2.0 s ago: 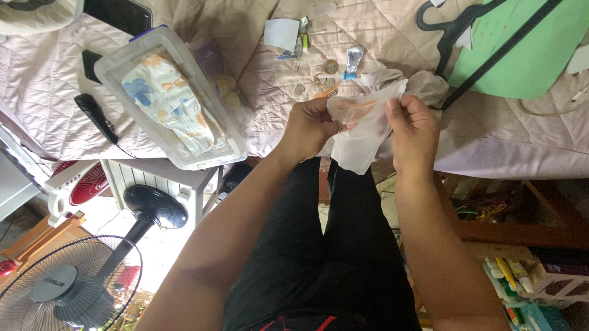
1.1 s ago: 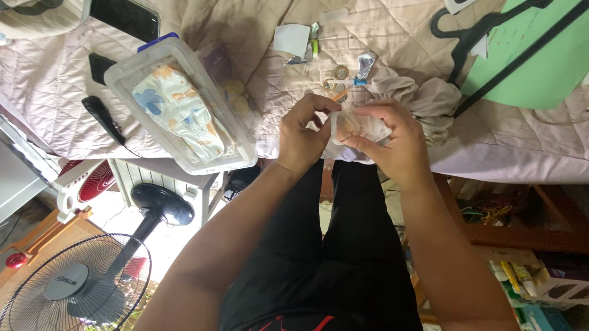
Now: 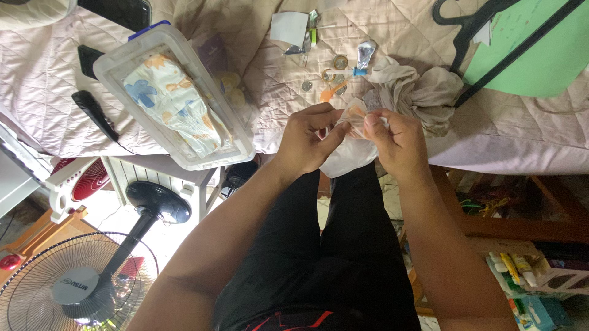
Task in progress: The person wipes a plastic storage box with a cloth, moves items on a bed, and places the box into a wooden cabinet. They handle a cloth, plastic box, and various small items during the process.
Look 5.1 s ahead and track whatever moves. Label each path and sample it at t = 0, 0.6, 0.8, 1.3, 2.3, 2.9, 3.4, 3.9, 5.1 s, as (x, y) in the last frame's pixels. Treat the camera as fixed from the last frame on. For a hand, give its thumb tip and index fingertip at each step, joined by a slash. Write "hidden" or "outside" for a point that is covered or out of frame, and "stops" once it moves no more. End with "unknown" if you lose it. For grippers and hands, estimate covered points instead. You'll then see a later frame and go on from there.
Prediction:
translucent plastic bag: (353, 140) (358, 148) (361, 141) (382, 64) (342, 33) (342, 33) (342, 33) (342, 33) (323, 48)
black and white phone box: hidden hidden hidden hidden (396, 28) (430, 21) outside stops
silver foil wrapper: (312, 19) (312, 19) (312, 19) (301, 26) (284, 38) (305, 10) outside stops
left hand: (348, 128)/(352, 120) (355, 133)/(350, 127) (356, 121)/(356, 107) outside (289, 36)/(286, 32) (286, 25)/(285, 10) (294, 48)/(286, 39) (278, 43)/(280, 51) (319, 57)/(313, 61)
right hand: (367, 118)/(368, 119) (369, 123)/(373, 124) (379, 118)/(377, 123) (416, 57)/(443, 17) outside (402, 39)/outside (380, 78)/(381, 73) (354, 85)/(366, 63) (351, 103)/(349, 89)

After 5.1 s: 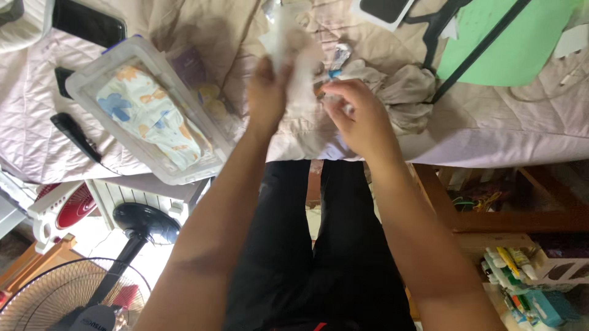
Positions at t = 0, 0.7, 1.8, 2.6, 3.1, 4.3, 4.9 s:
translucent plastic bag: (294, 53) outside stops
maroon book: hidden hidden (510, 46) (513, 42) (501, 61) (305, 123) (318, 199)
off-white cloth: (400, 94) (400, 94) (400, 94) (400, 94) (400, 94) (379, 103) outside
green paper sheet: (502, 41) (502, 41) (427, 30) (414, 27) (392, 39) stops
large white paper sheet: hidden hidden (474, 32) (457, 16) (437, 30) stops
black packet with white label: hidden hidden (545, 23) outside outside (585, 43) (585, 43)
left hand: (291, 63)/(286, 68) (421, 58)/(428, 27) (447, 50)/(420, 33) (527, 15)/(490, 3) (499, 69)/(470, 61) (329, 83)/(360, 77) (328, 167)/(379, 171)
right hand: (323, 103)/(320, 90) (475, 105)/(494, 80) (496, 68)/(531, 51) (565, 29)/(587, 16) outside/(566, 47) (384, 110)/(396, 97) outside

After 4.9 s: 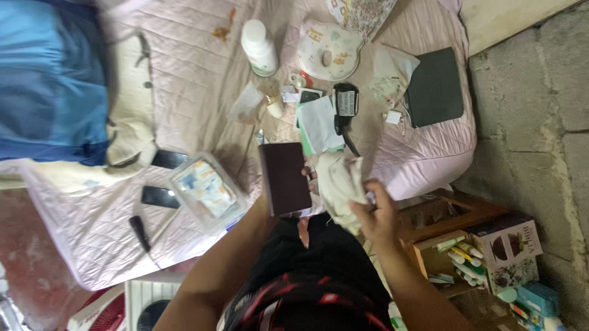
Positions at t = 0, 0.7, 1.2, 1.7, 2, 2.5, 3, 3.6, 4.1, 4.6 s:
maroon book: (286, 177) (312, 197) (346, 215) (319, 192) (296, 172) (302, 184) (326, 227) (280, 186) (338, 232) (316, 242)
off-white cloth: (342, 188) (342, 239) (430, 169) (331, 232) (342, 203) (342, 175) (350, 178) (349, 206) (337, 150) (305, 167)
left hand: (285, 160)/(305, 158) (312, 153)/(343, 160) (332, 173)/(356, 181) (317, 186)/(330, 172) (308, 175)/(320, 160) (295, 156)/(308, 142) (312, 165)/(348, 166) (225, 146)/(279, 127) (318, 184)/(350, 194) (315, 223)/(318, 201)
right hand: (355, 198)/(362, 186) (347, 204)/(362, 181) (457, 147)/(463, 127) (353, 197)/(370, 180) (337, 205)/(357, 198) (358, 191)/(372, 179) (339, 206)/(363, 187) (383, 210)/(379, 194) (349, 147)/(355, 137) (318, 169)/(333, 142)

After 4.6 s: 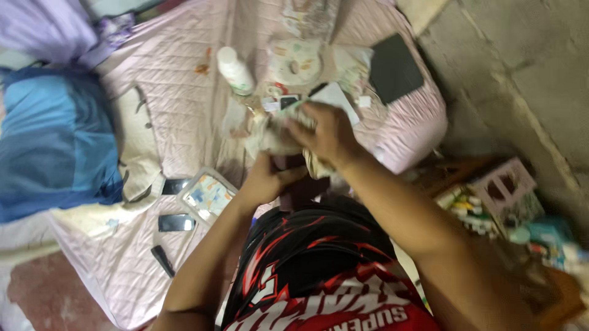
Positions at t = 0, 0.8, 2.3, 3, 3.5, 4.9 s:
maroon book: (302, 184) (239, 106) (544, 212) (552, 213) (555, 191) hidden
off-white cloth: (283, 136) (259, 164) (297, 143) stops
patterned diaper: (209, 195) (209, 195) (209, 195) (209, 195) (209, 195) (247, 179)
left hand: (300, 175)/(300, 158) (233, 114)/(251, 107) (522, 212)/(524, 192) (514, 218)/(520, 203) (494, 179)/(493, 170) (233, 181)/(235, 181)
right hand: (288, 125)/(295, 102) (294, 178)/(293, 169) (527, 217)/(543, 217) (529, 230)/(555, 223) (496, 177)/(505, 167) (245, 177)/(245, 164)

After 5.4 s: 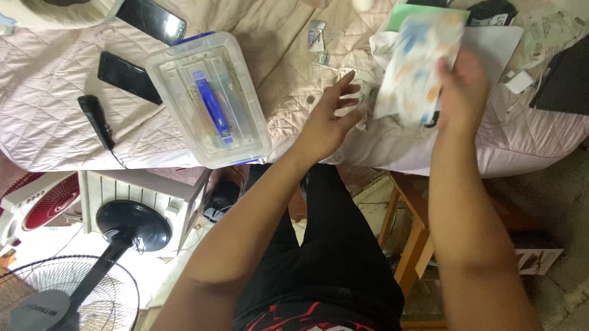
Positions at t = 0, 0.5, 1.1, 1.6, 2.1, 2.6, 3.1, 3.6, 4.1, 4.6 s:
off-white cloth: (373, 64) (381, 67) (381, 163) (293, 200) (279, 173) (343, 189) (411, 269) outside outside outside
patterned diaper: (419, 67) (422, 40) stops
clear lid with blue handle: (210, 101) (210, 101) (210, 101) (210, 101) (233, 97) (286, 156) (339, 216) outside outside outside
clear plastic storage box: (216, 99) (216, 99) (216, 99) (216, 99) (236, 99) (255, 94) stops
left hand: (362, 110)/(352, 74) (321, 113)/(313, 94) (364, 160)/(369, 146) (198, 93)/(185, 74) (183, 62)/(176, 51) (237, 168)/(244, 157) (285, 220)/(292, 212) outside/(411, 326) outside outside
right hand: (441, 65)/(454, 53) (378, 91)/(411, 81) (385, 162)/(402, 145) (292, 165)/(291, 168) (285, 139)/(289, 143) (341, 160)/(347, 157) (445, 248)/(440, 240) outside outside outside

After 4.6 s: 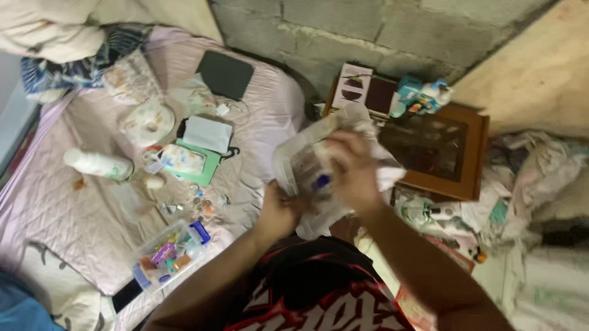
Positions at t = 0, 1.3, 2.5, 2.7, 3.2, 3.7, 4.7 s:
off-white cloth: (361, 147) (398, 142) (496, 143) (510, 108) (515, 99) (489, 90) (544, 172)
clear lid with blue handle: (322, 173) (349, 166) (434, 113) (432, 106) (447, 131) (426, 154) (397, 166)
left hand: (309, 197)/(314, 184) (329, 189)/(338, 178) (390, 154)/(396, 147) (381, 157)/(387, 129) (396, 137)/(386, 104) (421, 100)/(420, 87) (363, 140)/(361, 137)
right hand: (334, 155)/(325, 141) (358, 142)/(366, 137) (426, 146)/(440, 135) (510, 94)/(514, 89) (484, 98)/(493, 90) (466, 88)/(494, 74) outside

